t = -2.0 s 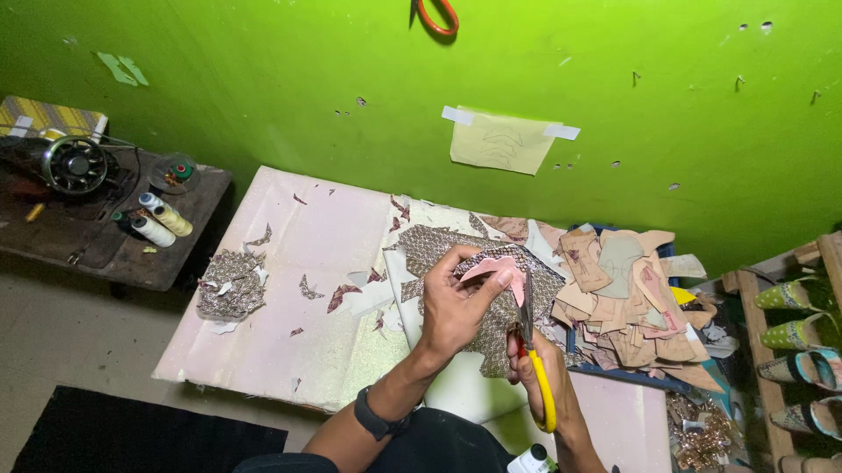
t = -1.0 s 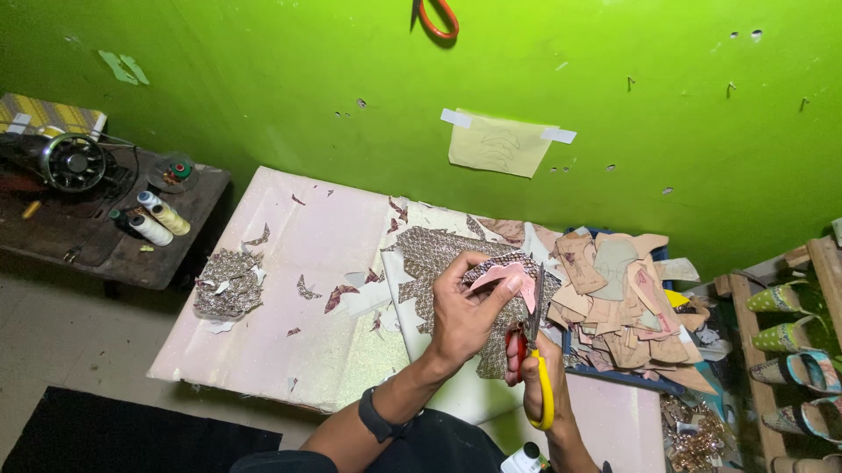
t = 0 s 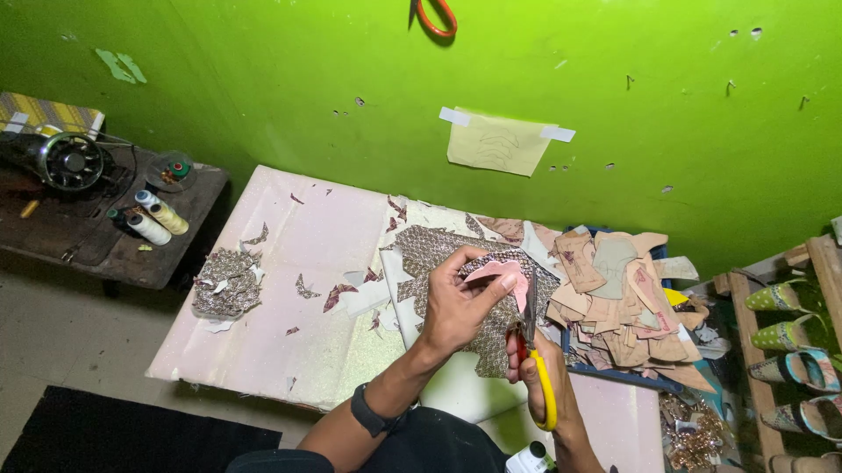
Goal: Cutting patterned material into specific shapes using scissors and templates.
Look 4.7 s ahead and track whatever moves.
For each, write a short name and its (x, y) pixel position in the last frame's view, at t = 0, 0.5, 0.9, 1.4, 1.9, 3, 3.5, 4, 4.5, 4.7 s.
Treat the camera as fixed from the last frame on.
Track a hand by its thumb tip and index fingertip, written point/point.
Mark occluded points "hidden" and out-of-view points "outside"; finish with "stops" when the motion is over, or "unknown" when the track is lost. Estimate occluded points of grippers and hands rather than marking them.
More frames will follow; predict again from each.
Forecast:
scissors with red and yellow handles: (530, 347) (532, 349) (535, 353) (536, 347) (533, 344) (580, 329) (533, 347) stops
pink wing-shaped template: (508, 273) (509, 281) (508, 287) (517, 291) (518, 288) (513, 311) (500, 282) (507, 291) stops
small piece of glittery patterned material: (505, 260) (508, 268) (508, 274) (518, 276) (517, 273) (520, 295) (497, 262) (507, 271) stops
left hand: (510, 281)/(498, 265) (510, 291)/(501, 273) (510, 294)/(502, 278) (517, 300)/(512, 283) (518, 296)/(513, 279) (516, 318)/(511, 307) (498, 278)/(495, 272) (506, 290)/(503, 283) stops
right hand: (532, 361)/(510, 352) (535, 365)/(513, 360) (532, 370)/(524, 362) (534, 364)/(516, 351) (528, 361)/(516, 360) (531, 323)/(552, 320) (534, 354)/(513, 347) (527, 354)/(503, 355) (527, 353)/(505, 352) (525, 357)/(517, 367)

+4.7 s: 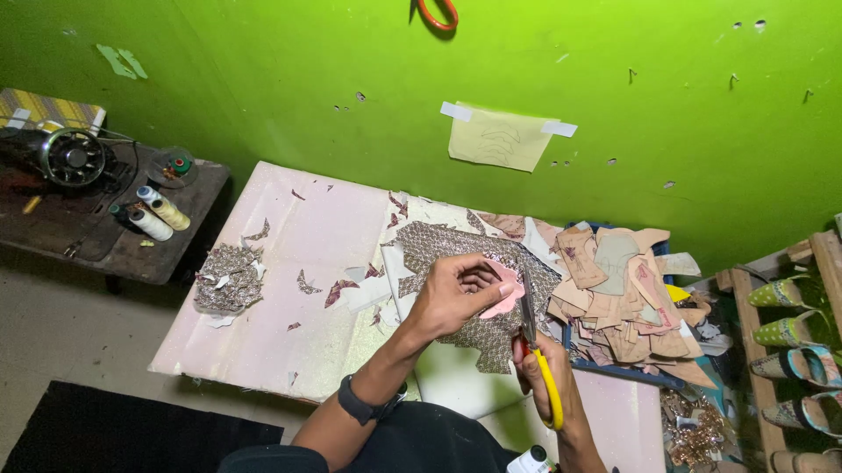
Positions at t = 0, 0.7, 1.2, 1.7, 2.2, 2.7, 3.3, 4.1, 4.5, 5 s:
scissors with red and yellow handles: (533, 347) (538, 357) (539, 351) (540, 347) (538, 345) (576, 332) (582, 330) (531, 353) stops
pink wing-shaped template: (508, 290) (501, 303) (507, 298) (518, 302) (523, 303) (517, 307) (521, 320) (512, 303) stops
small piece of glittery patterned material: (507, 265) (506, 277) (510, 274) (519, 275) (527, 280) hidden hidden hidden hidden hidden
left hand: (506, 288)/(505, 280) (501, 304)/(498, 289) (506, 296)/(505, 286) (520, 294)/(516, 292) (524, 298)/(519, 297) (519, 303)/(513, 301) (520, 314)/(519, 305) (515, 301)/(508, 288) stops
right hand: (528, 355)/(520, 364) (530, 373)/(532, 374) (523, 368)/(536, 366) (533, 363)/(522, 350) (534, 362)/(514, 347) (553, 349)/(544, 334) (532, 329)/(548, 324) (526, 361)/(512, 362) (531, 366)/(516, 369) (530, 370)/(523, 370)

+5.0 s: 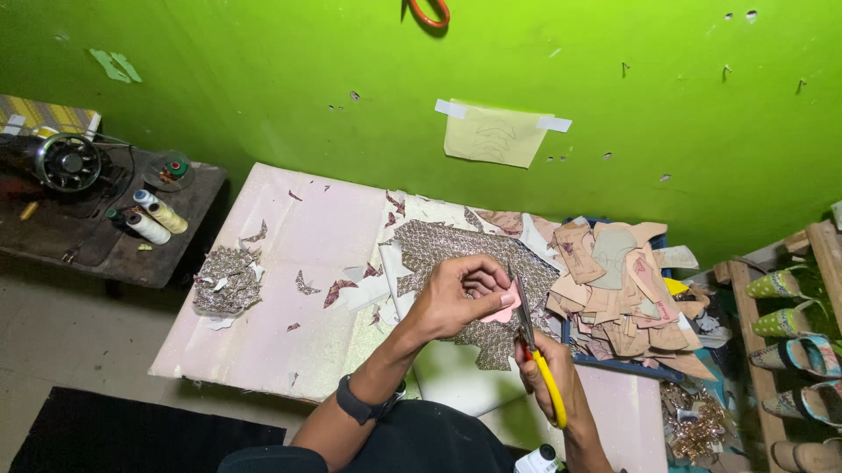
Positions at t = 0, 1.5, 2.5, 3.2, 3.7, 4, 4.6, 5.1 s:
scissors with red and yellow handles: (533, 348) (533, 344) (550, 345) (538, 382) (524, 409) (524, 409) (524, 409) hidden
pink wing-shaped template: (508, 304) (516, 302) (495, 307) (487, 347) (516, 382) (492, 412) (329, 462) outside
small piece of glittery patterned material: hidden hidden hidden hidden hidden hidden (336, 456) outside
left hand: (512, 298)/(506, 286) (512, 300)/(516, 285) (496, 304)/(497, 287) (491, 342)/(492, 338) (521, 375)/(512, 374) (495, 401)/(483, 406) (328, 465)/(318, 455) outside
right hand: (528, 364)/(522, 364) (529, 360)/(518, 362) (531, 352)/(553, 353) (549, 402)/(555, 390) (540, 388)/(533, 374) (503, 407)/(493, 392) (348, 460)/(346, 447) (203, 446)/(210, 451)

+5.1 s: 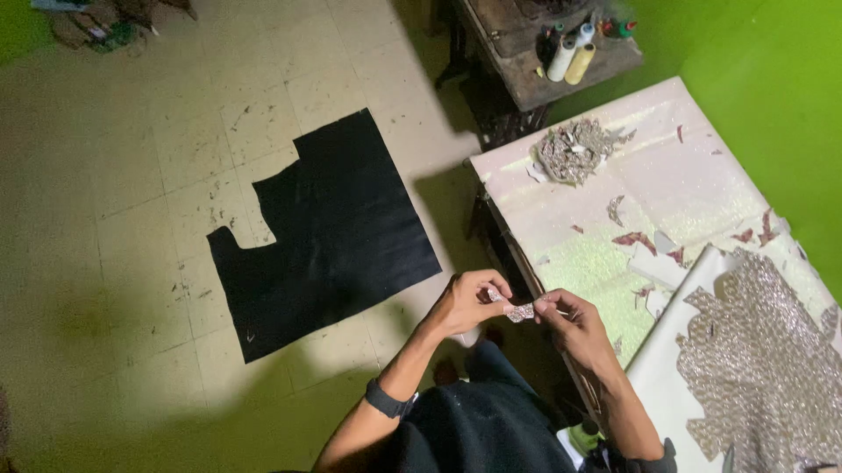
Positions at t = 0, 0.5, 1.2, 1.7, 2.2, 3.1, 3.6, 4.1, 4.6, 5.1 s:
pink wing-shaped template: (497, 296) hidden hidden hidden hidden hidden (512, 135) (512, 201) (505, 448) outside
small piece of glittery patterned material: (520, 313) (505, 200) (534, 133) (539, 125) (539, 135) hidden hidden hidden hidden hidden
left hand: (509, 308)/(505, 297) (483, 190)/(480, 185) (518, 128)/(524, 126) (531, 118)/(530, 118) (532, 130)/(534, 127) (536, 107)/(534, 114) (512, 129)/(510, 136) (516, 188)/(515, 192) (512, 432)/(517, 428) outside
right hand: (540, 304)/(535, 310) (529, 203)/(524, 204) (551, 135)/(548, 138) (557, 118)/(556, 123) (555, 130)/(555, 137) (567, 124)/(567, 125) (531, 138)/(528, 144) (517, 215)/(522, 215) (503, 468)/(518, 471) outside

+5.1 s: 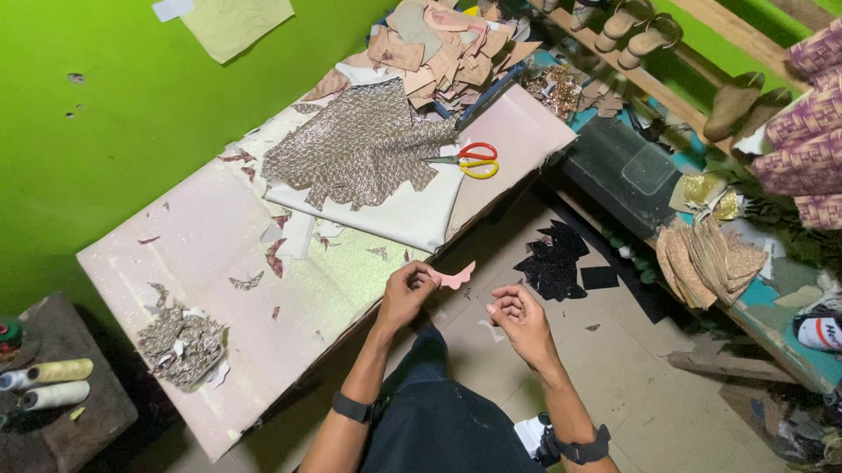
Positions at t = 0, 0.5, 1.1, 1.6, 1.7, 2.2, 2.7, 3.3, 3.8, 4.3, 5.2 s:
scissors with red and yellow handles: (463, 160) (463, 160) (465, 165) (465, 173) (470, 174) (466, 140) (448, 124) (450, 133) (446, 128) (430, 126) (429, 147)
pink wing-shaped template: (454, 279) (425, 166) (412, 146) (426, 150) (429, 150) (432, 129) (446, 112) (451, 121) (445, 114) (435, 108) (435, 125)
large sheet of glittery patterned material: (355, 147) (355, 147) (355, 147) (355, 147) (355, 147) (355, 147) (368, 156) (365, 165) (364, 162) (368, 144) (367, 144)
left hand: (437, 279)/(435, 278) (409, 171)/(407, 172) (401, 149)/(401, 153) (418, 155)/(419, 161) (422, 155)/(422, 161) (424, 136)/(424, 143) (421, 137)/(417, 152) (424, 171)/(417, 174) (422, 156)/(411, 162) (439, 123)/(421, 125) (442, 136)/(428, 132)
right hand: (489, 309)/(494, 295) (481, 185)/(484, 179) (486, 142)/(480, 131) (483, 138)/(481, 127) (483, 141)/(488, 133) (477, 117)/(476, 107) (452, 101)/(449, 95) (456, 109)/(452, 102) (451, 102)/(449, 93) (438, 89)/(433, 82) (444, 107)/(438, 98)

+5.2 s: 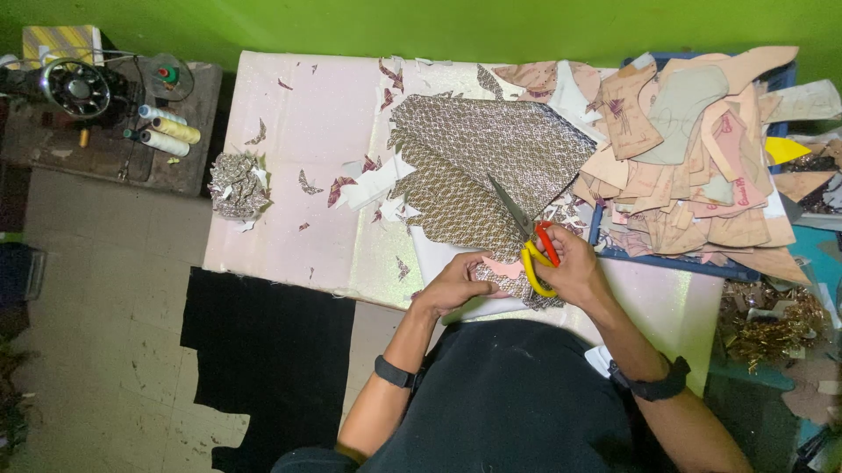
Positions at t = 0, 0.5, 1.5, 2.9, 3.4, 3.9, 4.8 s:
scissors with red and yellow handles: (530, 236) (527, 238) (526, 241) (552, 280) (543, 289) (525, 295) (513, 292)
pink wing-shaped template: (504, 268) (503, 269) (504, 274) (473, 226) (470, 227) (463, 234) (449, 241)
left hand: (492, 287)/(500, 259) (502, 273)/(495, 249) (505, 280)/(500, 250) (465, 236)/(454, 203) (463, 235)/(452, 204) (456, 244)/(452, 210) (442, 252)/(441, 215)
right hand: (531, 263)/(536, 250) (530, 265)/(535, 250) (530, 268)/(536, 253) (561, 284)/(554, 315) (557, 286)/(547, 333) (543, 289)/(526, 339) (543, 292)/(493, 330)

